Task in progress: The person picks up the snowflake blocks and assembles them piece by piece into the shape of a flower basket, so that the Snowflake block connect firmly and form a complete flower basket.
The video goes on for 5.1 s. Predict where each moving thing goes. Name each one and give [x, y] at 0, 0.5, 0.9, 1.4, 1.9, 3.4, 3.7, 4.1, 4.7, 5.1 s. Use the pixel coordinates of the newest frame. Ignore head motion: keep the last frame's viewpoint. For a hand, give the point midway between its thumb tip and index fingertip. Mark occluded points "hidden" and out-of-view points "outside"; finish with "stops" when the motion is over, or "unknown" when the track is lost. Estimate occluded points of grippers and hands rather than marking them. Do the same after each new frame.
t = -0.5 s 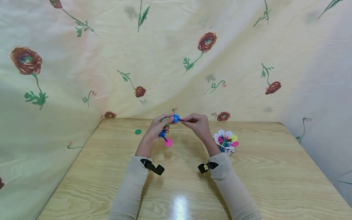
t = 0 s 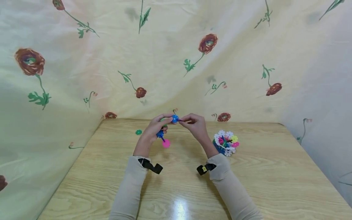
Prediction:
curved chain of multicolored snowflake blocks: [164, 128] [149, 122] [141, 119] [136, 117] [143, 118] [162, 126] [163, 127] [161, 126] [161, 124] [169, 116]
light blue snowflake block: [174, 119] [159, 113] [151, 110] [144, 107] [151, 108] [172, 118] [171, 117] [169, 117] [169, 116] [179, 110]
purple snowflake block: [181, 120] [165, 115] [157, 110] [151, 107] [157, 108] [177, 119] [177, 119] [175, 120] [175, 118] [185, 112]
dark green snowflake block: [139, 132] hidden hidden hidden [154, 139] [183, 121] [182, 121] [180, 121] [180, 119] [190, 115]
left hand: [178, 116] [163, 111] [153, 107] [147, 105] [153, 107] [175, 119] [177, 118] [178, 119] [178, 118] [179, 117]
right hand: [185, 120] [168, 132] [149, 133] [146, 134] [160, 140] [190, 120] [189, 120] [188, 121] [188, 118] [196, 114]

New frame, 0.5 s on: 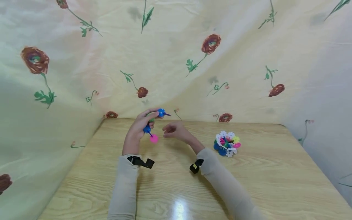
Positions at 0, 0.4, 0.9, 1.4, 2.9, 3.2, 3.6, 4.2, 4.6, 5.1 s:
curved chain of multicolored snowflake blocks: [151, 122] [143, 119] [138, 117] [144, 118] [164, 126] [164, 127] [163, 126] [163, 124] [171, 116] [183, 107]
dark blue snowflake block: hidden hidden hidden hidden hidden hidden hidden hidden [176, 113] [188, 105]
light blue snowflake block: [161, 113] [153, 110] [146, 107] [153, 108] [174, 118] [173, 117] [171, 117] [171, 116] [181, 111] [194, 104]
purple snowflake block: [167, 115] [159, 110] [154, 107] [159, 108] [179, 120] [179, 119] [178, 120] [178, 118] [188, 113] [200, 107]
dark green snowflake block: hidden hidden hidden [156, 139] [185, 121] [185, 121] [183, 122] [183, 120] [192, 115] [204, 111]
left hand: [165, 111] [155, 107] [149, 105] [155, 106] [177, 119] [179, 118] [180, 120] [180, 118] [181, 117] [189, 117]
right hand: [169, 132] [151, 132] [147, 134] [162, 140] [192, 120] [191, 120] [190, 122] [190, 118] [198, 114] [210, 109]

